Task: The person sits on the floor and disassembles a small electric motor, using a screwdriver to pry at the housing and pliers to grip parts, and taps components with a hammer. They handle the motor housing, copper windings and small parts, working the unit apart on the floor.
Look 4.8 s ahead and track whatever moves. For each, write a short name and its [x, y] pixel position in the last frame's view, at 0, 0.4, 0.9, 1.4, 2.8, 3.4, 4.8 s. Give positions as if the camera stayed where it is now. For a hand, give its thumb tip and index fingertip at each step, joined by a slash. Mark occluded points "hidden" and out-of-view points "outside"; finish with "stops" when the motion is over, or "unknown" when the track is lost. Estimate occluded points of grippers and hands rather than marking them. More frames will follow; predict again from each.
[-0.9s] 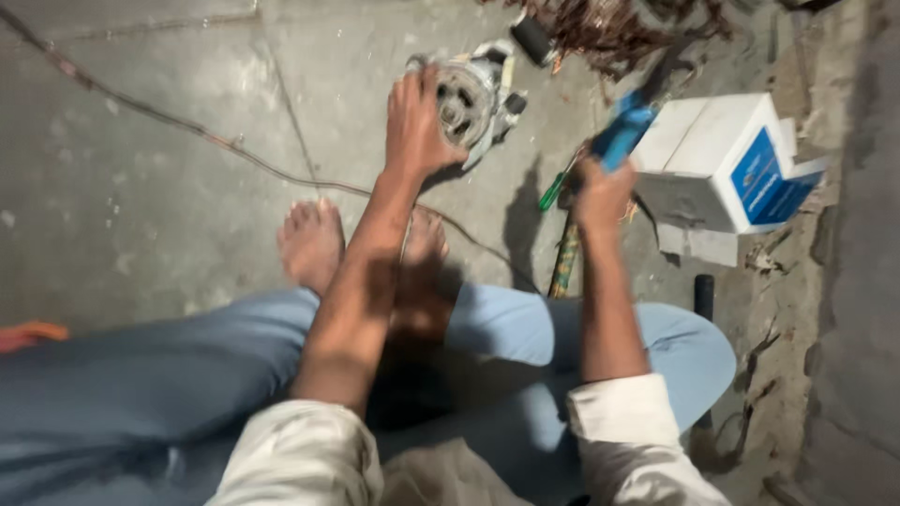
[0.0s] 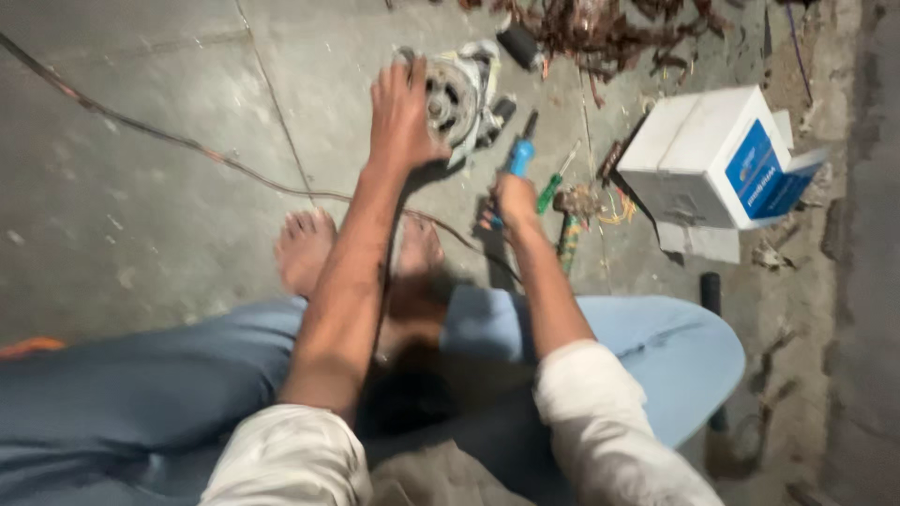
small metal electric motor: [453, 101] [453, 101] [451, 95] [448, 94] [465, 97] [473, 113] [457, 111]
blue-handled pliers: [520, 157] [529, 173] [590, 193] [662, 131] [501, 120] [531, 195] [640, 180]
left hand: [444, 143]/[422, 52] [445, 144]/[421, 51] [443, 141]/[414, 43] [441, 141]/[406, 44] [447, 134]/[436, 45] [490, 106]/[474, 44] [575, 84]/[577, 66]
right hand: [495, 163]/[502, 162] [498, 164]/[506, 153] [519, 152]/[528, 141] [543, 140]/[550, 120] [470, 150]/[475, 156] [521, 257]/[498, 226] [681, 192]/[696, 188]

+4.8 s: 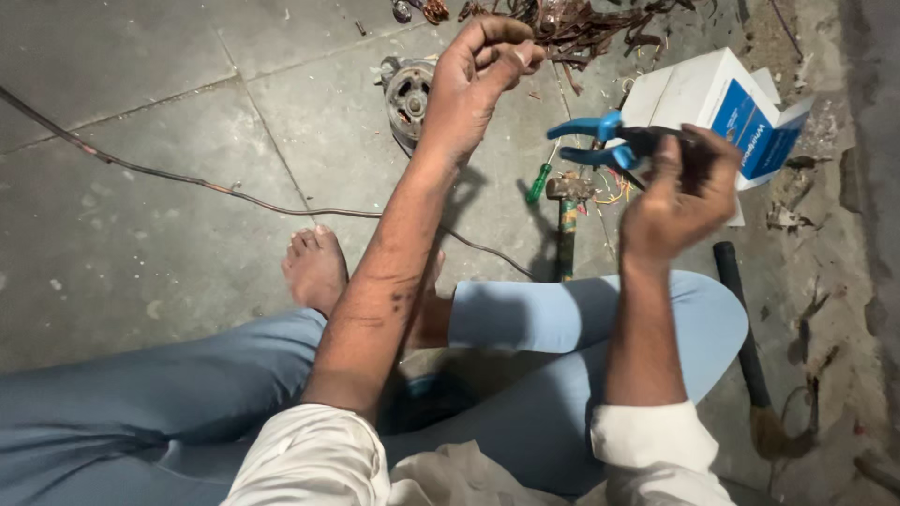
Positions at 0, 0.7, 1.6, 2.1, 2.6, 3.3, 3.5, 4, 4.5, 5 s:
small metal electric motor: [412, 104] [412, 104] [412, 104] [412, 104] [412, 104] [412, 104] [412, 104] [412, 104] [426, 92] [424, 96]
blue-handled pliers: [612, 143] [512, 176] [506, 157] outside [744, 23] outside outside [551, 174] [496, 202] [496, 202]
left hand: [524, 56]/[526, 40] [476, 17]/[492, 17] outside [654, 139]/[660, 68] [833, 354]/[792, 216] outside outside outside [434, 118]/[374, 45] [434, 139]/[386, 47]
right hand: [654, 148]/[667, 141] [541, 156]/[548, 151] [520, 157]/[528, 148] outside outside outside outside [541, 104]/[538, 102] [515, 190]/[532, 169] [541, 228]/[557, 225]

